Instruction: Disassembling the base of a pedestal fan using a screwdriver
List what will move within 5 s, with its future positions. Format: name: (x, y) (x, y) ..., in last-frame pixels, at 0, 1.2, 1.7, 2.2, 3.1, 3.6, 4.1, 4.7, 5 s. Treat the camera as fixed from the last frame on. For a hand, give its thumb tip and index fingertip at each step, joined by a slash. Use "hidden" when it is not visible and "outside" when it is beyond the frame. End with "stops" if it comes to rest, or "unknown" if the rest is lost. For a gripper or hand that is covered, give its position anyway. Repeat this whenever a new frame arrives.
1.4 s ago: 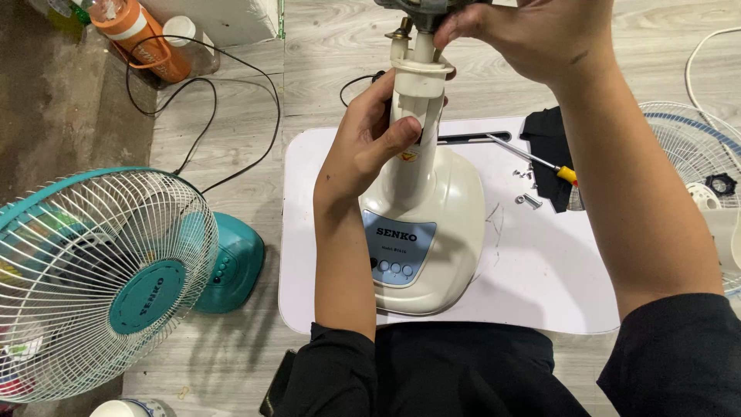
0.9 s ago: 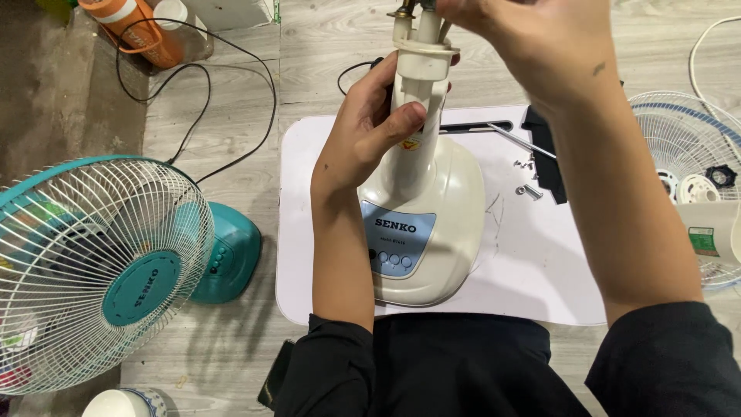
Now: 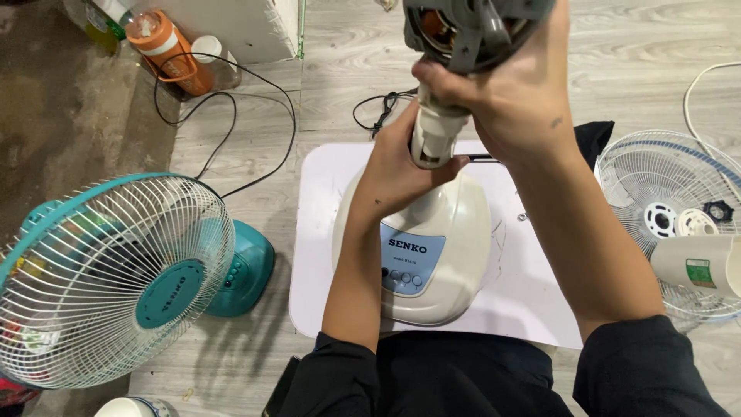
white Senko fan base with column: (415, 237) (387, 166) (395, 157) (415, 126) (440, 190) (454, 186) (465, 155) (437, 179) (435, 182)
metal fan motor with white neck joint: (472, 35) outside (475, 34) (452, 79) (451, 99) (441, 105) (427, 121) stops
red and yellow screwdriver: (562, 163) (562, 163) (562, 163) (562, 163) (562, 163) (562, 163) (569, 179) (737, 70) outside
left hand: (461, 167)/(449, 115) (454, 158)/(425, 93) (459, 155)/(429, 92) (443, 136)/(437, 60) (433, 122)/(419, 121) (454, 103)/(458, 87) (463, 94)/(480, 71) (482, 145)/(469, 83) (480, 144)/(470, 85)
right hand: (424, 71)/outside (499, 17)/outside (483, 37)/(461, 41) (476, 77)/(448, 92) (458, 123)/(444, 132) (445, 142)/(444, 158) (574, 201)/(584, 185) outside outside

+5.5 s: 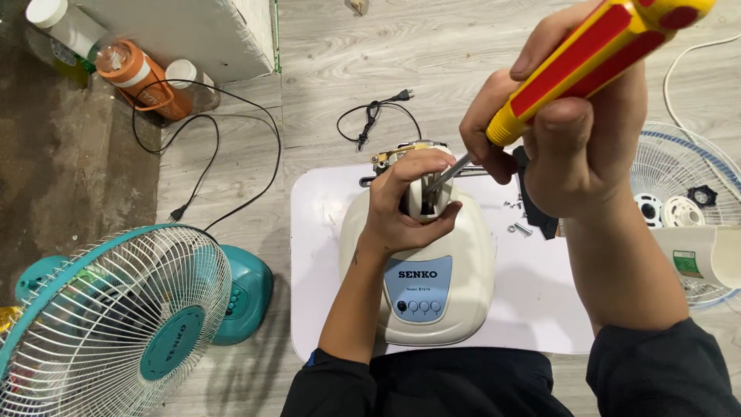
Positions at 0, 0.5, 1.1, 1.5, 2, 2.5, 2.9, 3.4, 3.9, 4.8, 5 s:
white Senko fan base with column: (418, 259) (418, 259) (421, 262) (421, 265) (433, 263) (463, 255) (453, 245) (432, 252) (420, 253) (417, 250) (411, 251)
red and yellow screwdriver: (515, 118) (495, 140) (515, 110) (507, 122) (636, 199) (560, 230) (550, 233) (553, 227) (553, 243) stops
black bundled power cord with plug: (372, 116) (372, 116) (372, 116) (372, 116) (372, 116) (372, 116) (372, 116) (372, 116) (372, 116) (366, 121) (346, 121)
left hand: (459, 208)/(444, 167) (458, 206)/(438, 170) (459, 208)/(443, 166) (462, 211)/(447, 169) (461, 212)/(425, 159) (436, 230)/(399, 187) (452, 231)/(406, 180) (387, 274)/(373, 246) (337, 280)/(341, 264) (348, 158)/(346, 158) (323, 144)/(320, 143)
right hand: (560, 104)/(544, 45) (484, 153)/(465, 116) (556, 96)/(520, 59) (526, 105)/(514, 70) (648, 171)/(626, 167) (549, 220)/(565, 207) (545, 219)/(554, 207) (552, 218)/(566, 197) (420, 250)/(436, 185) (388, 250)/(418, 195) (386, 251)/(418, 193)

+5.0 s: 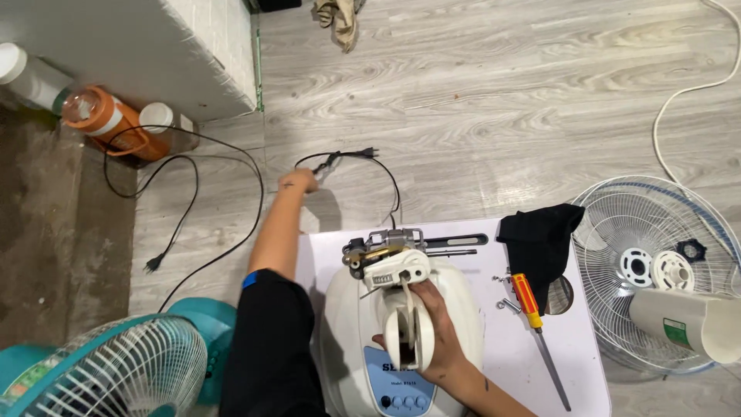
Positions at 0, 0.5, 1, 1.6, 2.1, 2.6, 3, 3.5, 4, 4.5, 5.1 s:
white Senko fan base with column: (403, 342) (406, 340) (419, 340) (432, 342) (429, 338) (430, 343) (428, 347) (422, 350) (419, 340) (407, 322) (394, 269)
metal fan motor with white neck joint: (388, 257) (388, 257) (388, 257) (388, 257) (388, 257) (388, 257) (388, 257) (388, 257) (388, 257) (385, 188) (396, 128)
black bundled power cord with plug: (331, 160) (243, 193) (250, 192) stops
left hand: (308, 187)/(305, 185) (275, 222)/(268, 202) (330, 329)/(327, 309) (438, 342)/(406, 297) (435, 338)/(402, 295) (436, 340)/(406, 298) (431, 348)/(405, 304) (356, 371)/(338, 339) (346, 383)/(329, 349) (357, 409)/(359, 370) (364, 351)/(349, 287)
right hand: (377, 343)/(409, 284) (383, 335)/(406, 276) (693, 320)/(683, 317) (603, 253)/(601, 239) (588, 286)/(585, 269) (582, 284)/(579, 269) (627, 303)/(616, 286) (431, 357)/(454, 284) (388, 312)/(431, 258) (385, 273)/(416, 217) (391, 184)/(405, 168)

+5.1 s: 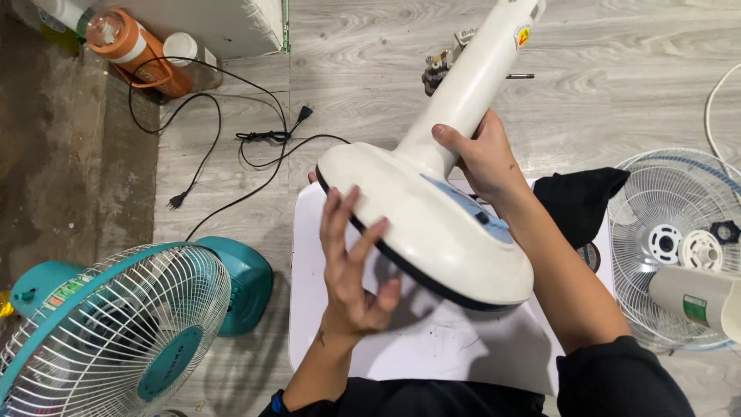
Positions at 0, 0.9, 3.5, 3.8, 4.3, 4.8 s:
white Senko fan base with column: (428, 214) (460, 144) (443, 198) (433, 193) (446, 210) (461, 233)
red and yellow screwdriver: (570, 269) (570, 269) (570, 269) (570, 269) (578, 253) (631, 330)
small black rubber foot with screw: hidden (480, 245) (462, 270) (456, 265) (463, 278) (474, 297)
left hand: (402, 280)/(391, 219) (376, 192)/(351, 164) (372, 212)/(355, 192) (369, 211)/(344, 186) (373, 215)/(343, 185) (385, 231)/(373, 205)
right hand: (436, 126)/(450, 112) (456, 99)/(450, 103) unknown

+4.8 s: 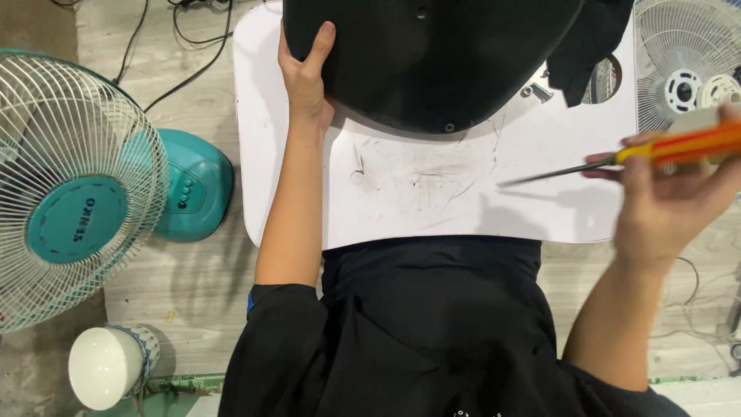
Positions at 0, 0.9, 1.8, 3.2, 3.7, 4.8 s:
white Senko fan base with column: (428, 35) (444, 34) (445, 40) (443, 45) (441, 37) (431, 8)
red and yellow screwdriver: (634, 154) (518, 194) (498, 210) (546, 185) (546, 164) (528, 192)
small black rubber foot with screw: (449, 127) (466, 125) (470, 128) (477, 124) (481, 118) (467, 131)
left hand: (330, 32)/(315, 6) (343, 35)/(325, 1) (344, 34)/(342, 13) (351, 38)/(348, 15) (360, 32)/(355, 8) (461, 148)/(476, 112)
right hand: (634, 152)/(734, 118) (509, 206)/(549, 243) (494, 263)/(487, 258) (553, 203)/(548, 175) (567, 186)/(554, 165) (550, 209)/(527, 188)

